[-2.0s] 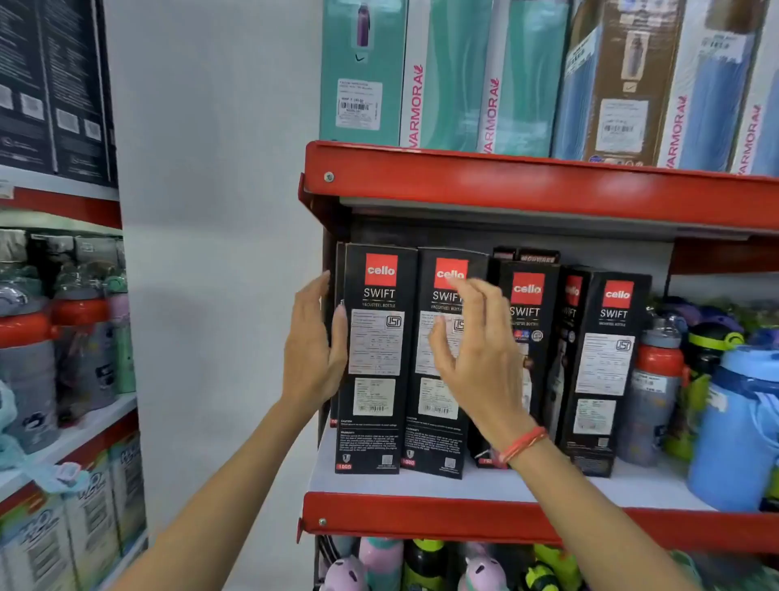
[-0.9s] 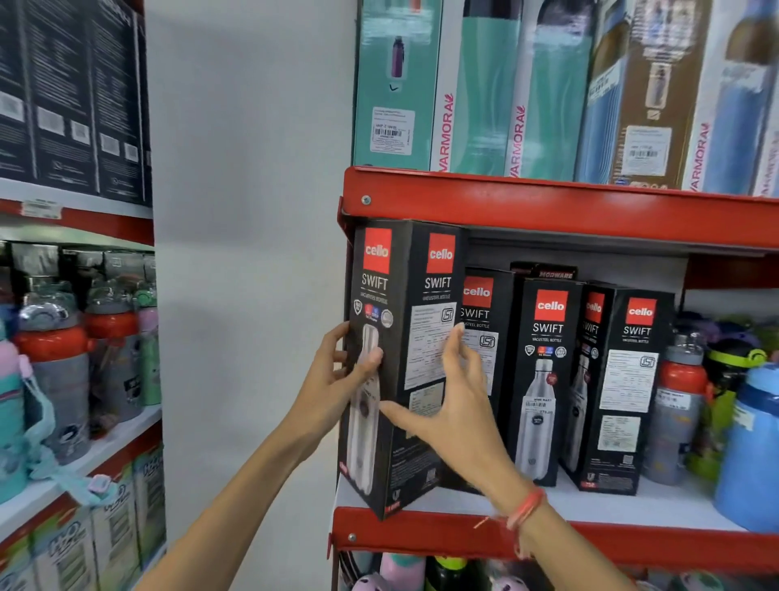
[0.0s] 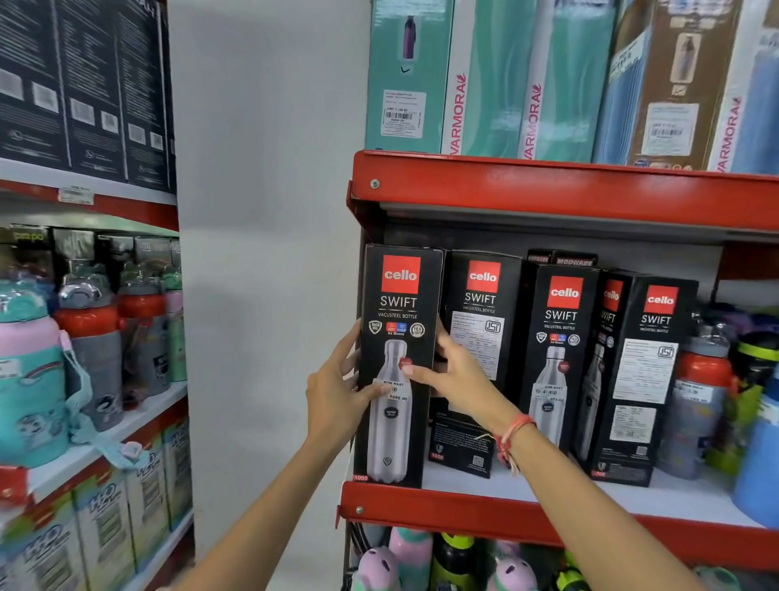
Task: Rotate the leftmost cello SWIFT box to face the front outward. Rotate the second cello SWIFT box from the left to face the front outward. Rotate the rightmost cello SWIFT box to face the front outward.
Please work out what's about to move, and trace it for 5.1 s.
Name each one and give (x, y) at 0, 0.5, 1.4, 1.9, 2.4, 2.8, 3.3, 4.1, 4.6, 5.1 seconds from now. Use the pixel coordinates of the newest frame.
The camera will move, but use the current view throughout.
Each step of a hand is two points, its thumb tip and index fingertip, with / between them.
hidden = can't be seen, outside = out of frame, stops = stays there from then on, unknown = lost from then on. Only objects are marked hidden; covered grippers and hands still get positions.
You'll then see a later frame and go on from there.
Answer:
black cello SWIFT bottle box: (475, 359) (475, 359) (521, 372) (543, 364) (512, 367) (494, 370) stops
black cello SWIFT bottle box: (637, 378) (637, 378) (637, 378) (637, 378) (637, 378) (637, 378) (637, 378) (661, 374) (658, 378) (640, 384)
left hand: (393, 388)/(359, 321) (402, 383)/(365, 324) (464, 370)/(467, 337) (517, 364)/(486, 333) (519, 374)/(467, 326) (480, 373)/(451, 330) (523, 373)/(523, 336) (660, 400)/(603, 359) (683, 414)/(617, 340) (645, 415)/(597, 359)
right hand: (398, 369)/(421, 314) (458, 336)/(465, 328) (457, 378)/(543, 307) (526, 385)/(589, 282) (518, 384)/(537, 291) (503, 380)/(525, 302) (594, 351)/(594, 330) (665, 401)/(731, 332) (679, 413)/(680, 331) (658, 411)/(669, 341)

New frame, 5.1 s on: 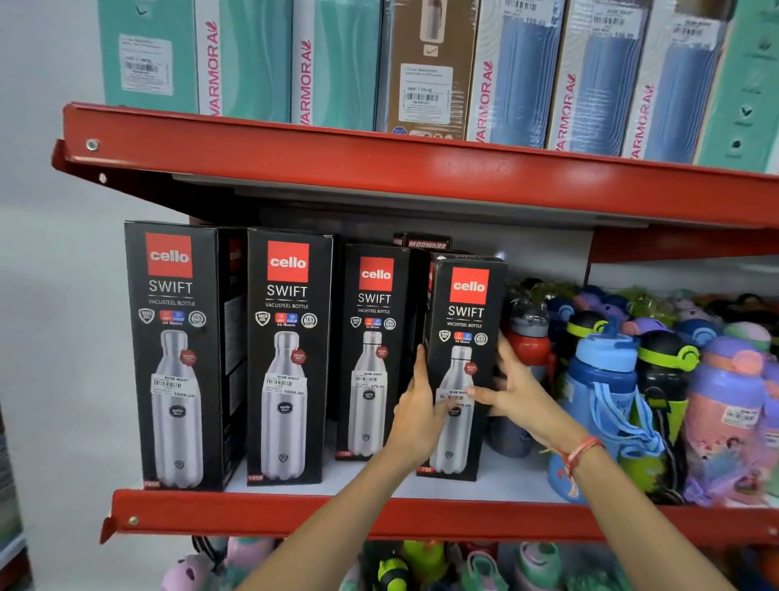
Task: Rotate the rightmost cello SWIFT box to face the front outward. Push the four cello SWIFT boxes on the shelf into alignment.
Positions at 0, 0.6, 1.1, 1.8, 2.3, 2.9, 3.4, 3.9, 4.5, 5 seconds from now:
black cello SWIFT bottle box: (288, 357) (288, 357) (288, 357) (288, 357) (274, 360) stops
black cello SWIFT bottle box: (371, 352) (371, 352) (371, 352) (371, 352) (371, 352) (371, 352) (376, 357) (366, 373) stops
left hand: (456, 398)/(419, 342) (206, 411)/(221, 396) (81, 421)/(117, 376) (172, 424)/(195, 389) (206, 429)/(225, 391) (291, 449)/(299, 405) (341, 405)/(344, 391) (313, 448)/(324, 412) (455, 430)/(424, 394) (441, 449)/(429, 415)
right hand: (465, 393)/(483, 322) (272, 401)/(262, 380) (155, 425)/(214, 376) (283, 402)/(308, 373) (286, 430)/(314, 389) (365, 417)/(370, 386) (390, 400)/(399, 391) (402, 448)/(401, 416) (477, 417)/(494, 386) (488, 452)/(501, 409)

